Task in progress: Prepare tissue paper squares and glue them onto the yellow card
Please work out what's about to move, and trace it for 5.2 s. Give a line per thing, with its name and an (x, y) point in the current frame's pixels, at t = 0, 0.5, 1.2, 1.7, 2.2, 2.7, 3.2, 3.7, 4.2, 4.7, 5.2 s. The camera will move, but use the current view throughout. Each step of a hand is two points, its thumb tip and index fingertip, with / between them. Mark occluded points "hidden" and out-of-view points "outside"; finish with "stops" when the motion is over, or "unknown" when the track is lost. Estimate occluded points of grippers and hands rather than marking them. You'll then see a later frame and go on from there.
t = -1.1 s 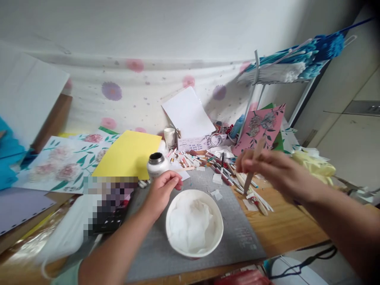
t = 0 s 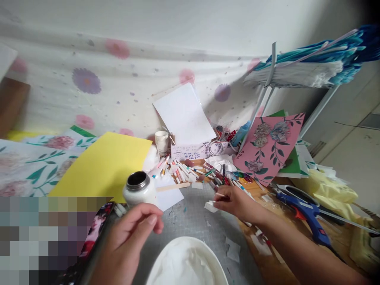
wooden craft stick: (228, 182) (197, 203) (202, 221) (197, 217) (212, 218) (232, 220) (235, 237) (225, 250) (229, 255) (232, 256) (232, 257)
white tissue paper square: (210, 207) (173, 229) (176, 231) (171, 229) (174, 230) (167, 237) (159, 227) (153, 234) (155, 232) stops
left hand: (156, 213)/(159, 219) (172, 238)/(173, 244) (174, 233)/(170, 244) (170, 232)/(167, 243) (175, 237)/(174, 233) (170, 234)/(168, 232) (162, 242)/(163, 225) (162, 243)/(157, 253) (161, 240)/(157, 255) (162, 244)/(157, 258) (164, 240)/(161, 255)
right hand: (208, 204)/(216, 210) (174, 220)/(188, 230) (178, 240)/(179, 241) (178, 232)/(183, 240) (180, 235)/(185, 243) (223, 211)/(205, 225) (223, 238)/(210, 238) (211, 258)/(205, 260) (211, 262)/(204, 265) (210, 259)/(203, 266) (206, 260)/(202, 265)

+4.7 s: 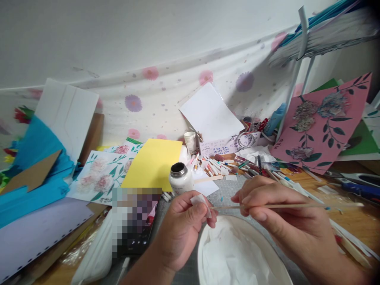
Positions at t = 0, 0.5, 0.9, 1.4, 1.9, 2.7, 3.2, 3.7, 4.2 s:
wooden craft stick: (273, 207) (273, 207) (273, 207) (275, 211) (283, 223) (284, 219) (283, 185) (282, 180) (283, 193)
white tissue paper square: (199, 203) (201, 203) (202, 203) (203, 204) (210, 217) (217, 210) (219, 204) (223, 204) (275, 229)
left hand: (207, 204)/(204, 217) (209, 202)/(207, 216) (212, 207)/(208, 217) (217, 212)/(211, 210) (224, 219)/(217, 218) (210, 206)/(205, 218) (212, 207)/(209, 219) (211, 209)/(207, 220) (200, 192)/(203, 195)
right hand: (251, 209)/(245, 214) (247, 209)/(244, 214) (245, 208)/(245, 215) (238, 213)/(238, 217) (232, 223)/(241, 228) (234, 212)/(238, 220) (249, 190)/(251, 194) (252, 186)/(253, 189) (276, 211)/(283, 215)

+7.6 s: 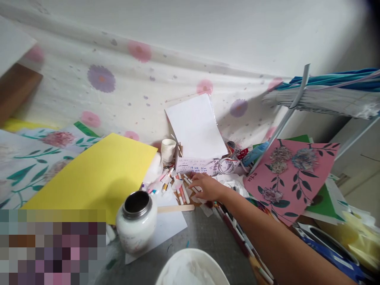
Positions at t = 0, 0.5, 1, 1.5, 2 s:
white tissue paper square: (198, 189) (200, 191) (195, 284) outside outside
right hand: (193, 191)/(190, 184) (199, 190)/(197, 189) (194, 281)/outside outside outside

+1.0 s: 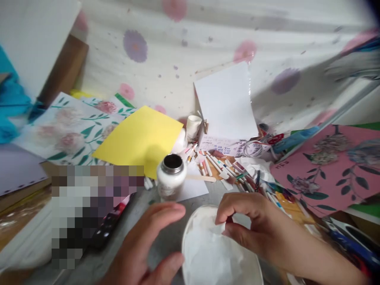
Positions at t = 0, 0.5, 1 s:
white tissue paper square: (221, 227) (191, 235) (193, 239)
right hand: (219, 225)/(221, 231) (227, 254)/(216, 241) (206, 239)/(200, 254)

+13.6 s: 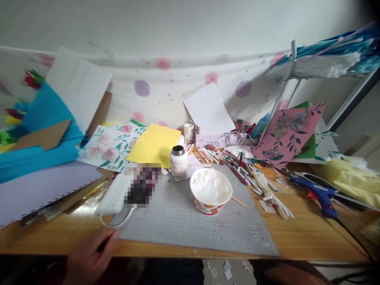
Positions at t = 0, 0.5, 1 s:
left hand: (115, 233)/(115, 236) (113, 233)/(113, 247) (114, 232)/(113, 245)

